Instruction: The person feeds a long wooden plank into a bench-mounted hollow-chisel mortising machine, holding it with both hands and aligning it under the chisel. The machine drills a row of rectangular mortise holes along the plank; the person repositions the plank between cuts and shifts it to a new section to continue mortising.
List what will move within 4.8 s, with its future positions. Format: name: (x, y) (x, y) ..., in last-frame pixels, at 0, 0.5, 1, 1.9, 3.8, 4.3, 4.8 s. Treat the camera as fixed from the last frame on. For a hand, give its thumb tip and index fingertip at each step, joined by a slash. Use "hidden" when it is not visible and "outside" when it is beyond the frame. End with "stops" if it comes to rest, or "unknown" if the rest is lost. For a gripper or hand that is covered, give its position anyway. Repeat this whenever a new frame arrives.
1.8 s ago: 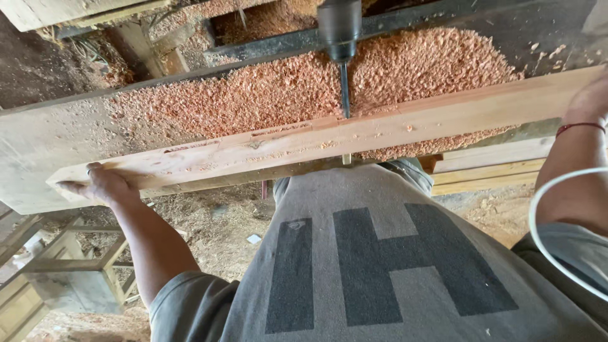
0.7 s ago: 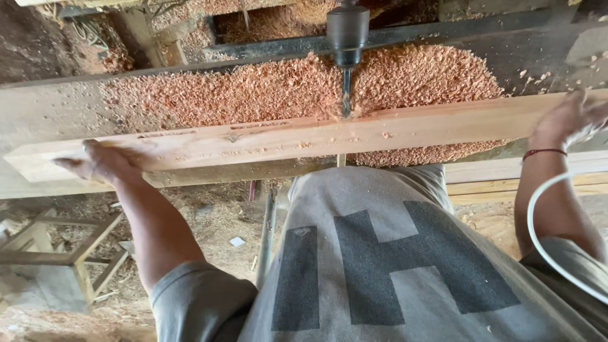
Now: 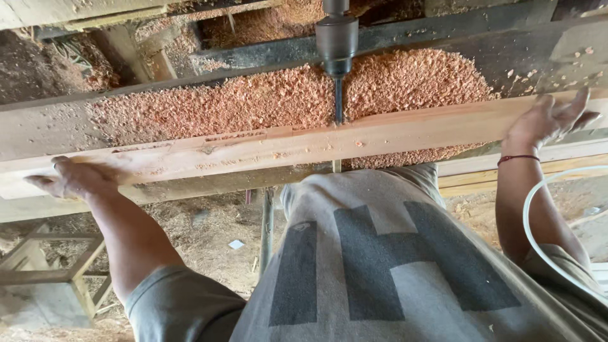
long pale wooden plank: (313, 143) (309, 147) (305, 147) (302, 156) (320, 141) (328, 142) (311, 142)
left hand: (58, 162)/(19, 176) (52, 159)/(17, 172) (45, 148)/(3, 161) (38, 148)/outside (85, 154)/(42, 167) (101, 157)/(58, 172) (67, 160)/(32, 173)
right hand: (548, 91)/(603, 73) (542, 97)/(588, 85) (539, 106)/(580, 95) (527, 125)/(562, 116) (587, 76)/(590, 72) unknown

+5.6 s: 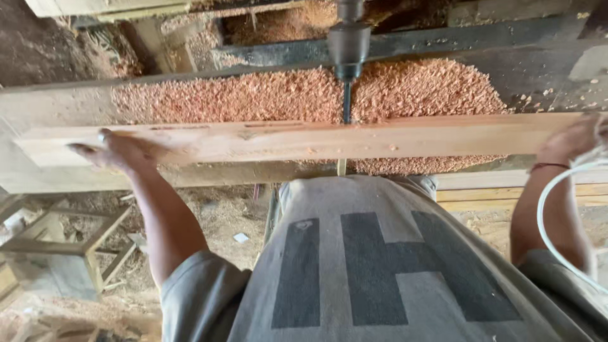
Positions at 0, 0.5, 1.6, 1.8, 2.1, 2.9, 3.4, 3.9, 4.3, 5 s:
long pale wooden plank: (328, 141) (333, 141) (335, 142) (333, 141) (324, 139) (293, 166) (331, 161) (340, 162) (308, 161) (312, 161)
left hand: (98, 128)/(61, 142) (102, 124)/(67, 131) (117, 136)/(80, 149) (115, 131)/(75, 143) (86, 129)/(46, 145) (75, 152)/(36, 163) (162, 149)/(145, 135) (205, 150)/(201, 147) (181, 151)/(177, 145) (210, 152)/(201, 146)

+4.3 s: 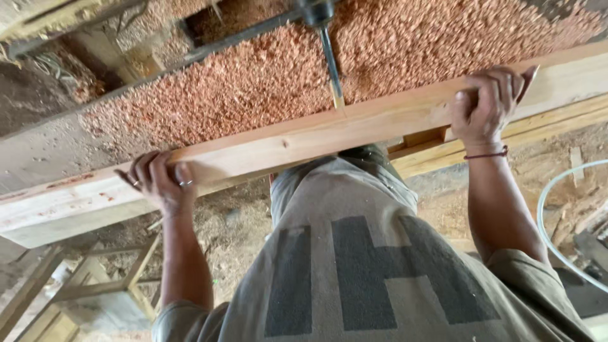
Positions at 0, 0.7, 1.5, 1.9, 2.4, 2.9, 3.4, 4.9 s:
long pale wooden plank: (304, 137) (309, 135) (306, 128) (304, 127) (302, 122) (300, 113) (306, 136) (301, 124)
left hand: (167, 162)/(164, 158) (196, 155)/(187, 152) (192, 153)/(179, 146) (190, 154)/(179, 146) (187, 152)/(176, 144) (182, 144)/(171, 137) (194, 157)/(181, 151) (185, 150)/(171, 143)
right hand: (463, 89)/(468, 83) (460, 85)/(465, 79) (463, 79)/(466, 71) (464, 75)/(465, 68) (463, 67)/(466, 60) (467, 50)/(470, 41) (456, 93)/(460, 90) (461, 74)/(463, 69)

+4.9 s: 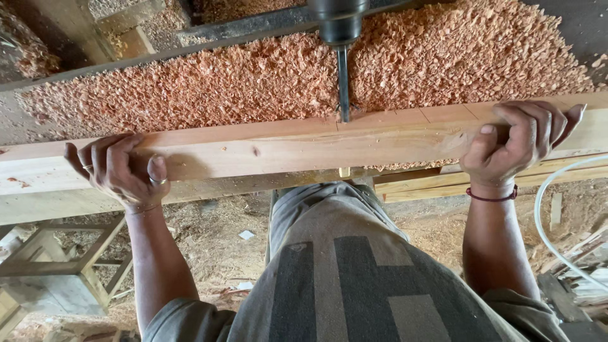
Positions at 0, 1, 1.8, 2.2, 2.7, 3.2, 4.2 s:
left hand: (155, 155)/(142, 141) (158, 168)/(144, 151) (152, 164)/(138, 147) (151, 164)/(139, 148) (148, 158)/(134, 141) (152, 166)/(138, 152) (141, 152)/(123, 131)
right hand: (493, 120)/(494, 114) (480, 141)/(479, 134) (480, 132)/(481, 125) (482, 131)/(485, 122) (488, 112)/(491, 103) (477, 135)/(478, 125) (485, 126)/(481, 117)

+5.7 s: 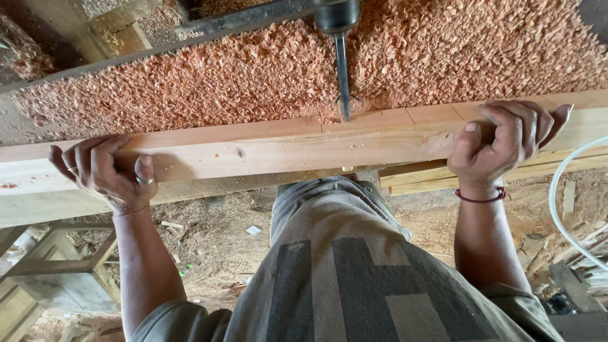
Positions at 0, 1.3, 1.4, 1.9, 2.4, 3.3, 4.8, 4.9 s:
long pale wooden plank: (288, 146) (284, 133) (285, 134) (289, 151) (286, 149) (284, 143) (281, 148) (280, 149)
left hand: (144, 159)/(127, 146) (136, 155)/(124, 141) (137, 155)/(124, 142) (184, 160)/(167, 148) (183, 157)/(164, 146) (178, 155)/(160, 141) (175, 160)/(158, 146) (173, 159)/(157, 145)
right hand: (476, 120)/(480, 115) (486, 90)/(491, 80) (483, 98)/(489, 89) (467, 120)/(475, 114) (468, 119)/(472, 111) (467, 111)/(475, 104) (503, 116)/(505, 108) (503, 115)/(504, 109)

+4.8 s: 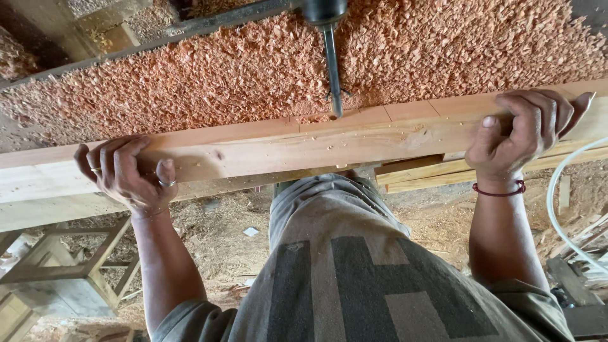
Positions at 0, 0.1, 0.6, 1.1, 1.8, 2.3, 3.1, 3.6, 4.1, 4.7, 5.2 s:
long pale wooden plank: (273, 146) (272, 147) (271, 146) (269, 142) (269, 138) (267, 149) (264, 146) (264, 140) (263, 139) (262, 150) (261, 149)
left hand: (164, 159)/(147, 146) (162, 159)/(146, 144) (163, 158)/(144, 143) (162, 156)/(142, 141) (157, 155)/(139, 136) (159, 164)/(141, 148) (158, 160)/(139, 147) (153, 159)/(136, 143) (151, 160)/(135, 140) (154, 165)/(135, 149) (152, 165)/(134, 149)
right hand: (496, 111)/(497, 103) (495, 110)/(496, 104) (497, 111)/(497, 106) (502, 106)/(502, 97) (502, 105)/(500, 96) (489, 118)/(488, 111) (489, 110)/(491, 105) (494, 101)/(495, 95) (500, 98)/(498, 87) (483, 120)/(482, 112) (483, 117)/(482, 110)

